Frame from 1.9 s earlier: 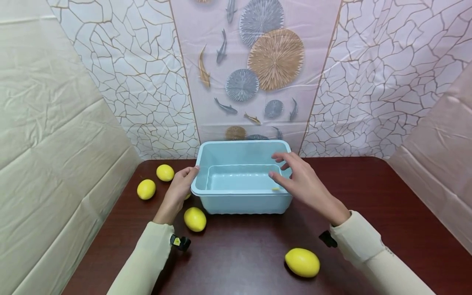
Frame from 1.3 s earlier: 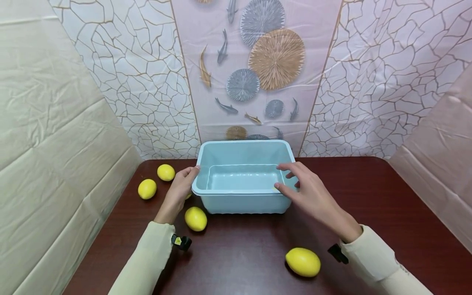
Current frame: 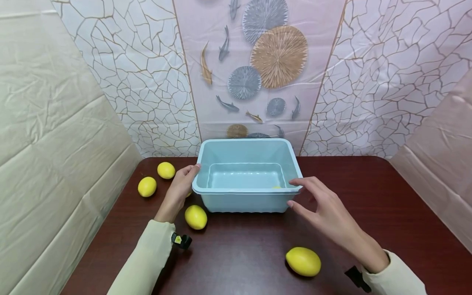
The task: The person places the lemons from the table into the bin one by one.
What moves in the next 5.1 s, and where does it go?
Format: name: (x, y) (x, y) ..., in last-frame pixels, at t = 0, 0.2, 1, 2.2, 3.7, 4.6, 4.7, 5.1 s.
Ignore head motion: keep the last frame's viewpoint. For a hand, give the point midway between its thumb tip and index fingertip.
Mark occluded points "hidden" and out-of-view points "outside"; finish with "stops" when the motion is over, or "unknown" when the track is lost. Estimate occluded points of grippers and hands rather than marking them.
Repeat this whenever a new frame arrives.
yellow lemon: (303, 261) (303, 261) (303, 261) (303, 261) (302, 261) (301, 259) (301, 258) (300, 250)
right hand: (293, 192) (294, 197) (293, 214) (296, 237) (297, 258) (297, 257) (296, 256) (296, 248)

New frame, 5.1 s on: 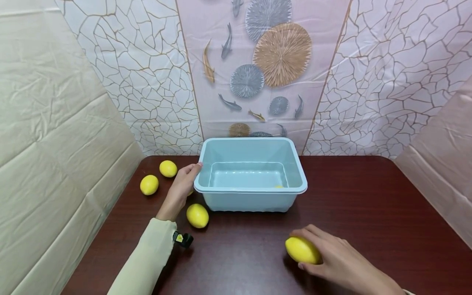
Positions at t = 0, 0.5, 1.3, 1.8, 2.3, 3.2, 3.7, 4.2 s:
yellow lemon: (302, 251) (299, 236) (293, 223) (290, 211) (285, 202) (283, 180) (281, 172) (279, 165)
right hand: (298, 248) (295, 234) (289, 222) (286, 211) (282, 201) (279, 180) (278, 172) (276, 164)

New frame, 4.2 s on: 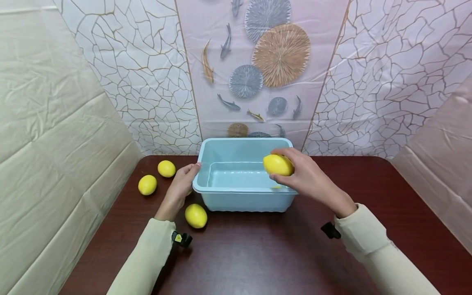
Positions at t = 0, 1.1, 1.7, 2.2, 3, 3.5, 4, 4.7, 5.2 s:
yellow lemon: (278, 166) (277, 151) (276, 147) (275, 147) (259, 174) stops
right hand: (275, 165) (275, 151) (275, 147) (275, 147) (277, 145) (279, 143) (281, 144) (284, 147) (292, 148)

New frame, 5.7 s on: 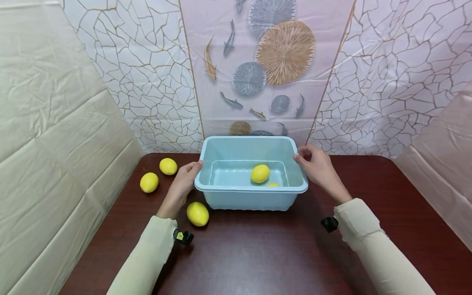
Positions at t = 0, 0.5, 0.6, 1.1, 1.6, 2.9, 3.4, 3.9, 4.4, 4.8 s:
left hand: (209, 165) (208, 165) (209, 165) (209, 165) (209, 165) (204, 168) (203, 185) (207, 203) (207, 209) (208, 213)

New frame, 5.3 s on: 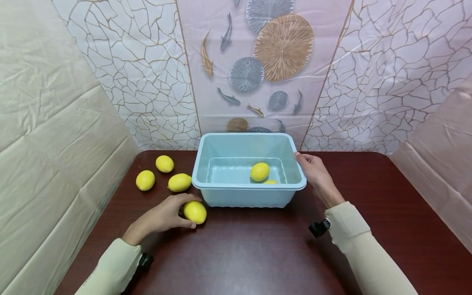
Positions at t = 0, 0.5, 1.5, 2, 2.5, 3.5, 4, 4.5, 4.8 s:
yellow lemon: (195, 212) (194, 211) (187, 205) (184, 203) (181, 198) (188, 175) (197, 165) (208, 159) (212, 155)
left hand: (204, 212) (203, 211) (197, 206) (194, 204) (191, 200) (198, 177) (208, 167) (218, 161) (222, 157)

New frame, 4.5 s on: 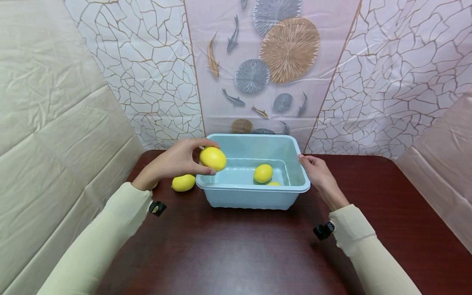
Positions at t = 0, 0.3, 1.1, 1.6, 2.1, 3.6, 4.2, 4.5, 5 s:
yellow lemon: (213, 159) (216, 155) (228, 143) (230, 140) (232, 140) (227, 171) stops
left hand: (222, 162) (226, 158) (237, 146) (240, 142) (241, 143) (234, 136) (227, 138) (223, 137) (212, 138)

